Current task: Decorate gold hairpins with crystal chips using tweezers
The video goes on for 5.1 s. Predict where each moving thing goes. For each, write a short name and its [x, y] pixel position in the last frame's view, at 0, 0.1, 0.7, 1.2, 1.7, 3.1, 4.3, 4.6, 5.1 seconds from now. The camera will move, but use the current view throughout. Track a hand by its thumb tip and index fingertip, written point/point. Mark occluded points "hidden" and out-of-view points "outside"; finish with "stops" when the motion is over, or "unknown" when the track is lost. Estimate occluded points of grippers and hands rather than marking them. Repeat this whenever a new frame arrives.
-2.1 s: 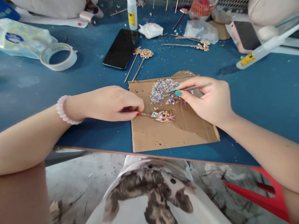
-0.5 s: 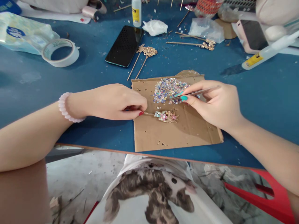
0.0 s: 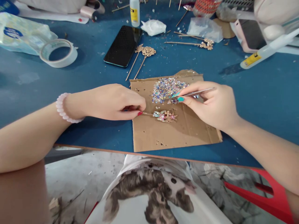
metal tweezers: [192, 93] [191, 94] [189, 93] [192, 92] [190, 93] [194, 93] [203, 79] [204, 78] [196, 99]
right hand: [179, 97]/[176, 97] [180, 98]/[176, 97] [177, 96]/[175, 95] [180, 94]/[177, 95] [180, 96]/[177, 96] [181, 95]/[179, 96] [190, 81]/[189, 82] [191, 81]/[189, 82] [184, 99]/[180, 104]

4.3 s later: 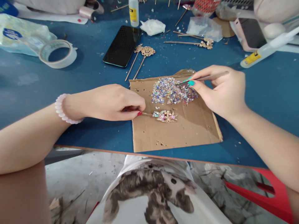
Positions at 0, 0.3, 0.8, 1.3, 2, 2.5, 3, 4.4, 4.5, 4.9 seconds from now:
metal tweezers: [202, 78] [203, 78] [196, 99] [193, 102] [194, 102] [193, 103] [192, 104] [194, 119] stops
right hand: [189, 81]/[188, 82] [190, 81]/[189, 81] [184, 99]/[179, 104] [181, 104]/[178, 108] [181, 106]/[180, 108] [180, 106]/[178, 108] [179, 107]/[178, 109] [181, 122]/[181, 125] stops

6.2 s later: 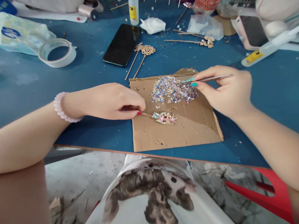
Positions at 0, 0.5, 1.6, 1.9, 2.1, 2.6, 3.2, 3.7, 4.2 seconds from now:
metal tweezers: [206, 80] [205, 80] [197, 106] [203, 102] [202, 105] [201, 106] [200, 105] [199, 103] [198, 103]
right hand: [192, 82]/[191, 81] [192, 82]/[190, 82] [183, 108]/[181, 112] [189, 106]/[189, 107] [190, 108]/[189, 110] [188, 108]/[187, 113] [186, 108]/[185, 113] [186, 106]/[185, 108] [185, 107]/[183, 109]

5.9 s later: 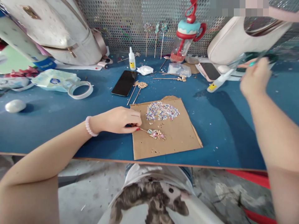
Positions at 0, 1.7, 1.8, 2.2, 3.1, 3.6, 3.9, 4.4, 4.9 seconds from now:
metal tweezers: [256, 60] hidden [263, 58] [187, 106] [173, 119] [173, 127] [173, 122] [170, 135] [169, 135]
left hand: [139, 126]/[136, 128] [139, 115]/[144, 112] [139, 116]/[146, 111] [139, 117]/[148, 111] [140, 119]/[149, 114] [141, 128]/[145, 131] stops
right hand: [246, 61]/[234, 75] [286, 49]/[253, 61] [262, 59]/[235, 66] [176, 110]/[175, 112] [164, 121]/[164, 122] [162, 129]/[163, 133] [164, 125]/[163, 127] [161, 138]/[159, 139] [161, 138]/[158, 140]

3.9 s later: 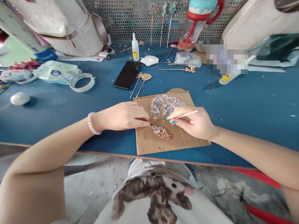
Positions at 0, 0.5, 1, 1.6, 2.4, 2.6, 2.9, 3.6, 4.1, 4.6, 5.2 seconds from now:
metal tweezers: [180, 116] [176, 130] [176, 130] [180, 117] [186, 98] [188, 97] [189, 96] [189, 99] [188, 101] [189, 105] [178, 125]
left hand: [145, 123]/[150, 127] [145, 124]/[150, 128] [146, 124]/[149, 127] [145, 123]/[151, 127] [146, 123]/[149, 121] [145, 123]/[149, 121] [145, 122]/[150, 120] [145, 122]/[149, 121] [145, 122]/[149, 121] [145, 122]/[146, 123] [141, 119]/[143, 124]
right hand: [170, 120]/[168, 122] [166, 134]/[164, 135] [166, 134]/[163, 135] [170, 120]/[167, 121] [177, 103]/[173, 103] [180, 100]/[178, 102] [182, 100]/[179, 102] [181, 103]/[178, 105] [180, 105]/[178, 107] [179, 108]/[178, 113] [168, 126]/[167, 128]

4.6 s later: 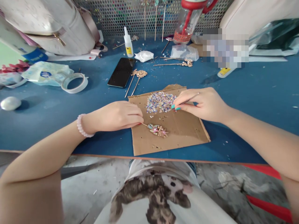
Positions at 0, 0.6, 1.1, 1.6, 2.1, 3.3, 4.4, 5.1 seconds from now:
metal tweezers: [185, 101] [174, 123] [173, 120] [172, 117] [172, 118] [176, 120] stops
gold hairpin with colorful crystals: [151, 127] [148, 130] [148, 130] [147, 130] [148, 131] [148, 128] [143, 128] [141, 116]
left hand: [140, 122]/[141, 122] [135, 119]/[138, 124] [133, 122]/[134, 125] [135, 121]/[135, 125] [135, 122]/[136, 124] [134, 121]/[135, 124] [128, 124]/[128, 128] [129, 128]/[127, 129]
right hand: [175, 106]/[174, 110] [164, 125]/[163, 127] [164, 124]/[163, 125] [163, 121]/[163, 124] [164, 122]/[164, 125] [168, 123]/[167, 126] stops

